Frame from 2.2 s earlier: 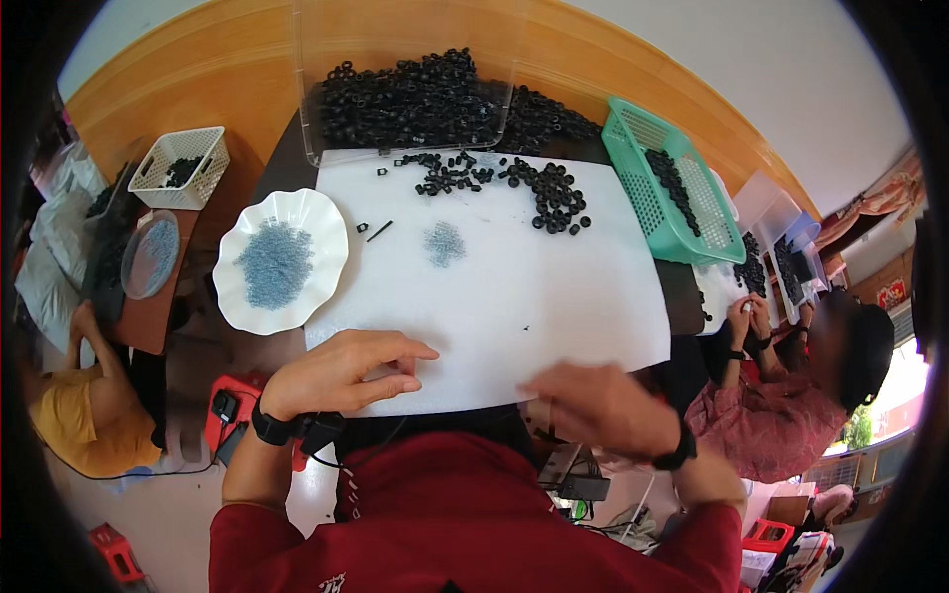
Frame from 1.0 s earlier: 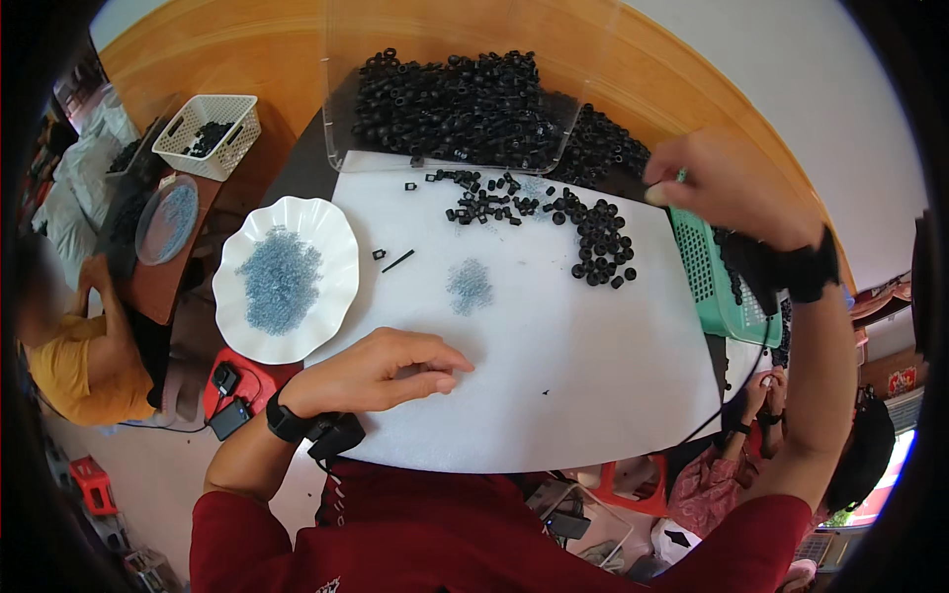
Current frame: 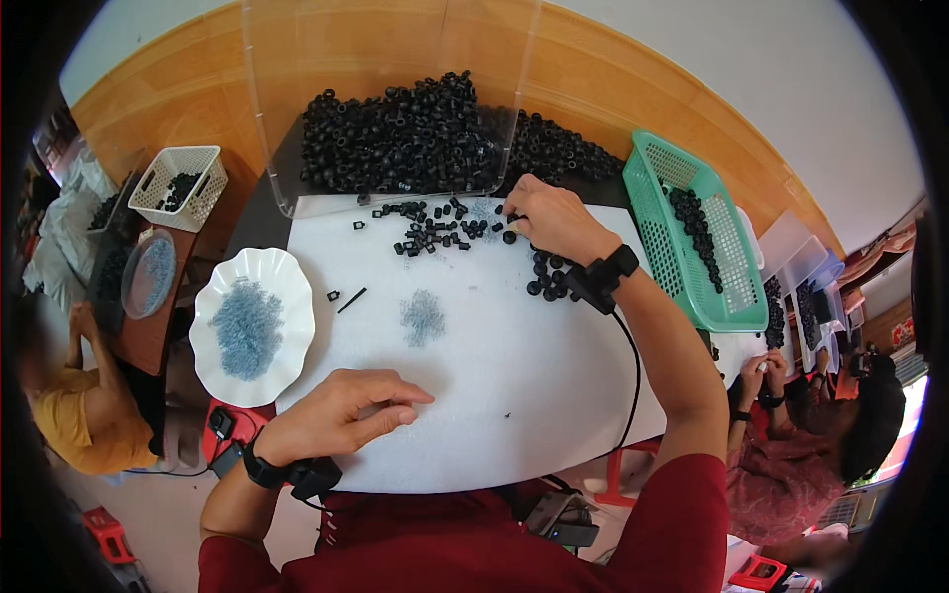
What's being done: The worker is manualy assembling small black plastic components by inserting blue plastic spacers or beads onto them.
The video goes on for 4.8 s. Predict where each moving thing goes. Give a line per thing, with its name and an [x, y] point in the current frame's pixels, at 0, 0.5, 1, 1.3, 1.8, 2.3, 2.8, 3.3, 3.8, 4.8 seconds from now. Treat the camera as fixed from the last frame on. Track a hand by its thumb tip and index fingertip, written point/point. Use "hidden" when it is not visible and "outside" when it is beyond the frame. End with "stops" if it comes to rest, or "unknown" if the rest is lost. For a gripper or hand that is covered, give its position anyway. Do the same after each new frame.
round black plastic ring: [512, 216] [494, 277] [488, 290] [484, 291] [505, 317] [497, 335] [460, 347] [435, 354] [418, 342] [427, 319]
left hand: [414, 420]/[428, 403] [457, 310]/[472, 265] [475, 306]/[491, 273] [475, 303]/[487, 279] [496, 329]/[510, 307] [491, 346]/[503, 329] [455, 359]/[469, 339] [429, 366]/[442, 344] [415, 357]/[425, 333] [424, 334]/[435, 310]
right hand: [522, 223]/[513, 212] [504, 285]/[496, 260] [514, 300]/[498, 284] [512, 299]/[497, 282] [545, 290]/[538, 278] [485, 228]/[483, 224] [533, 249]/[527, 244] [499, 256]/[487, 248] [484, 242]/[477, 237] [493, 231]/[488, 223]

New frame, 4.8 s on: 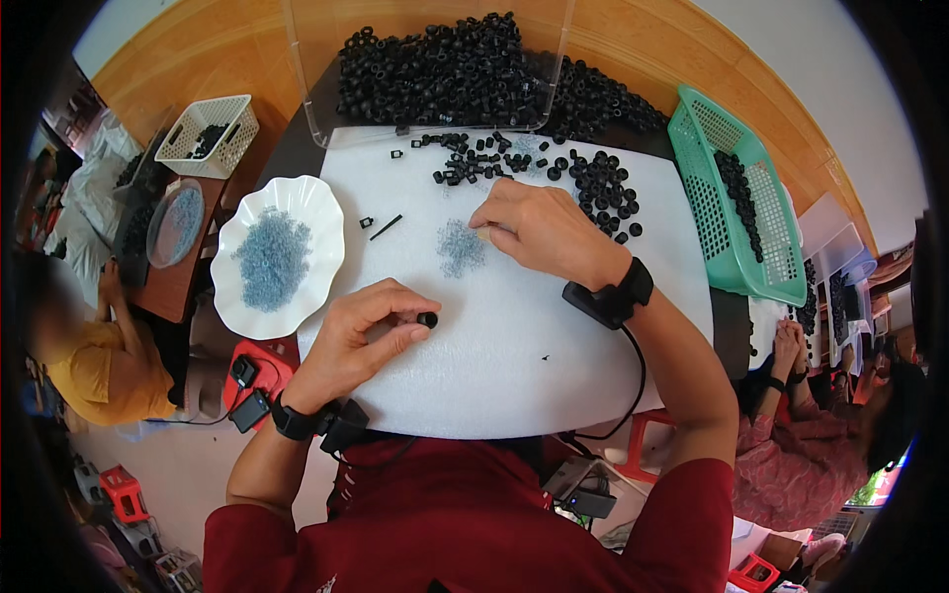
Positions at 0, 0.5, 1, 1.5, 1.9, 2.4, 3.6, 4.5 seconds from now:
round black plastic ring: [427, 319] [430, 291] [477, 265] [489, 278] [471, 278] [474, 303] [250, 291] [272, 231]
small square black plastic insert: [366, 222] [366, 222] [366, 222] [366, 222] [366, 222] [400, 191] [545, 174] [539, 193]
left hand: [424, 334]/[435, 310] [426, 306]/[432, 283] [473, 280]/[481, 255] [484, 288]/[492, 267] [464, 285]/[475, 270] [469, 315]/[481, 298] [254, 305]/[253, 284] [270, 242]/[275, 226]
right hand: [493, 231]/[488, 223] [523, 236]/[524, 230] [521, 267]/[508, 251] [521, 283]/[508, 266] [510, 269]/[485, 246] [425, 194]/[418, 186] [554, 183]/[544, 174] [546, 203]/[538, 193]

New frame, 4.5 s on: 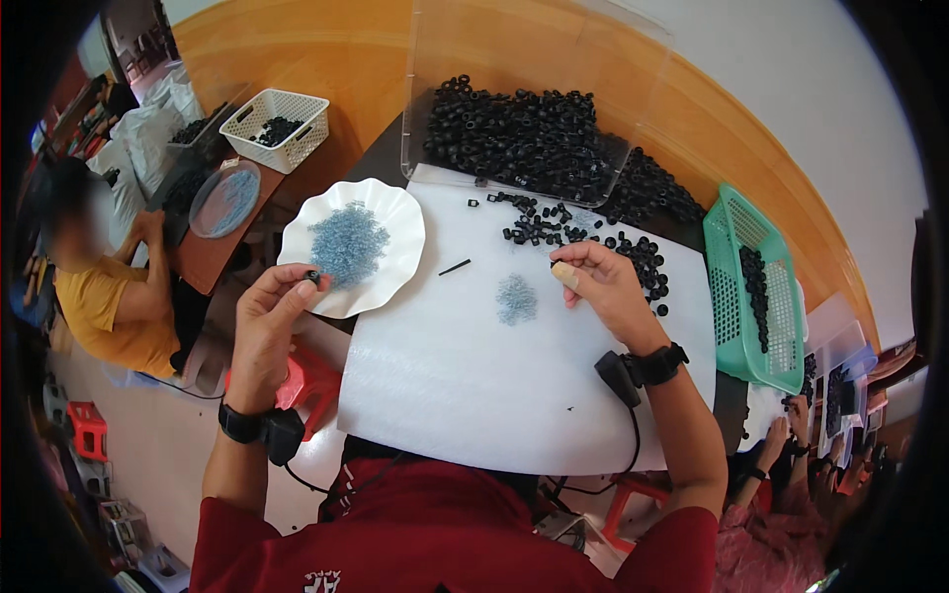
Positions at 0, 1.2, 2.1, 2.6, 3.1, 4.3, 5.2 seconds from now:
round black plastic ring: [313, 277] [586, 237] [571, 249] [569, 253] [574, 265] [579, 258] [578, 270]
small square black plastic insert: [555, 264] [607, 221] [588, 238] hidden hidden hidden hidden
left hand: [311, 287]/[316, 273] [579, 242]/[586, 230] [567, 256]/[573, 242] [567, 264]/[572, 251] [571, 270]/[576, 258] [574, 273]/[587, 250] [577, 283]/[593, 258]
right hand: [561, 271]/[554, 262] [610, 226]/[602, 212] [590, 251]/[583, 237] [591, 260]/[585, 245] [591, 267]/[582, 258] [600, 253]/[565, 255] [602, 270]/[565, 267]

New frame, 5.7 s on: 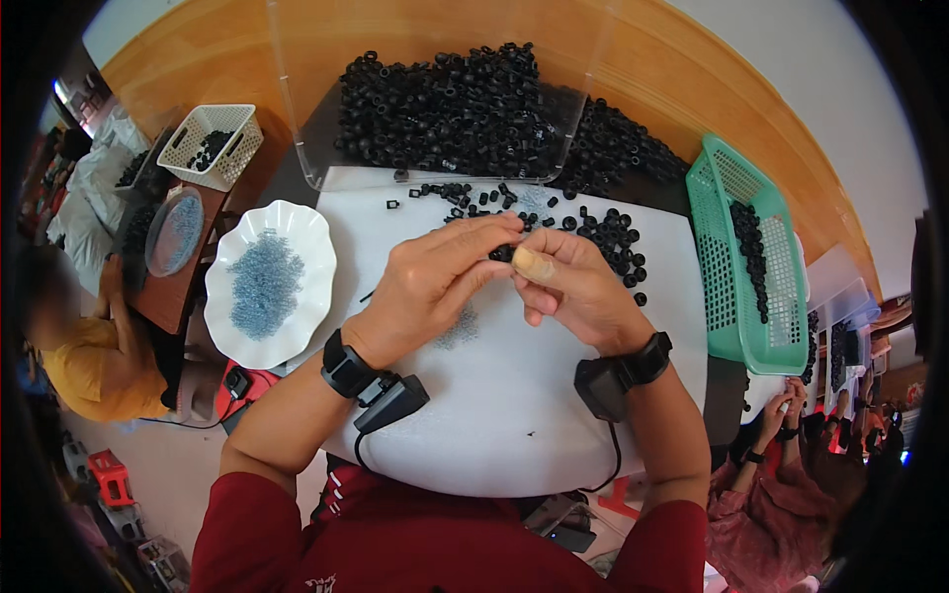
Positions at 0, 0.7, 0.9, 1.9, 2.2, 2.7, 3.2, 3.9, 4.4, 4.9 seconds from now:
round black plastic ring: [503, 254] [510, 264] [511, 266] [524, 269] [769, 154] hidden hidden hidden hidden hidden
clear plastic bin of black parts: [440, 82] [440, 82] [440, 82] [440, 82] [440, 82] [440, 82] [451, 55] [423, 48] [422, 49] [418, 60]
left hand: [502, 270]/[515, 231] [508, 281]/[516, 244] [509, 280]/[519, 243] [518, 289]/[536, 238] [503, 276]/[517, 236] [518, 281]/[535, 249] [268, 76]/[263, 48] [284, 75]/[295, 64] [300, 94]/[289, 79] [291, 140]/[296, 99]
right hand: [524, 254]/[513, 264] [531, 268]/[528, 261] [530, 271]/[526, 264] [549, 275]/[515, 272] [792, 194]/[762, 148] [693, 128]/[657, 119] [576, 109]/[595, 99] [533, 98]/[532, 82] [559, 144]/[569, 117] [614, 456]/[586, 438]

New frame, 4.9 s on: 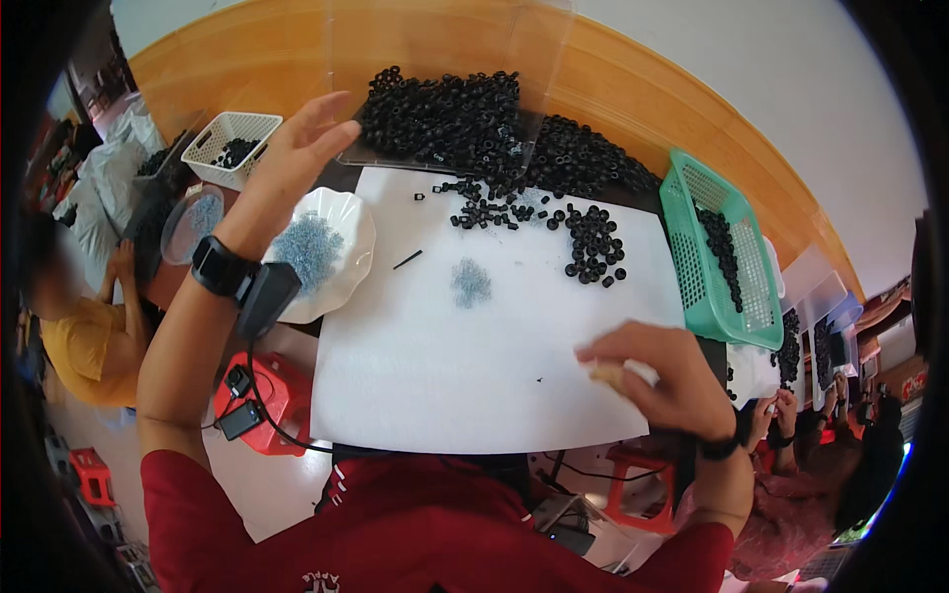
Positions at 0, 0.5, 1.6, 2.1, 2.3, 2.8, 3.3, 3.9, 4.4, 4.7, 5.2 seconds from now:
round black plastic ring: hidden hidden hidden hidden hidden hidden hidden hidden [557, 215] [561, 210] [517, 248]
left hand: [358, 126]/[355, 100] [513, 280]/[521, 273] [478, 208]/[490, 198] [505, 247]/[507, 238] [535, 290]/[530, 274] [549, 306]/[541, 291] [510, 217]/[520, 209] [509, 261]/[516, 266] unknown

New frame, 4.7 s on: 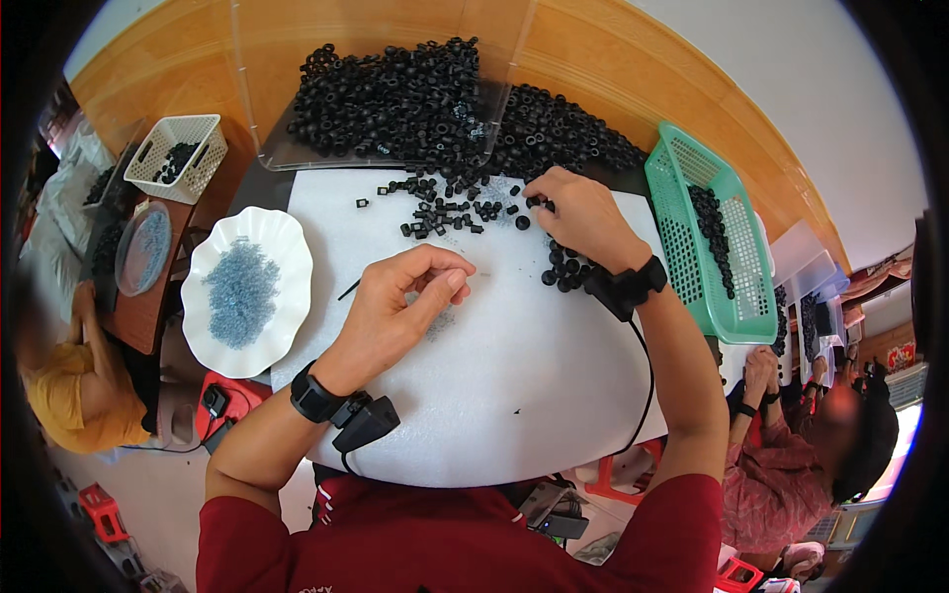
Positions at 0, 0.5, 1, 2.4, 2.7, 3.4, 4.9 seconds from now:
round black plastic ring: [532, 202] [480, 268] [463, 266] [379, 198] [372, 199] [417, 222] [409, 219]
left hand: [457, 277]/[467, 274] [463, 287]/[479, 253] [459, 280]/[466, 252] [376, 210]/[382, 189] [372, 211]/[376, 189] [412, 234]/[419, 213] [404, 227]/[411, 207]
right hand: [539, 210]/[532, 196] [499, 266]/[482, 259] [478, 265]/[472, 262] [501, 271]/[494, 265] [484, 256]/[479, 248] [470, 255]/[465, 253] [463, 261]/[455, 257]

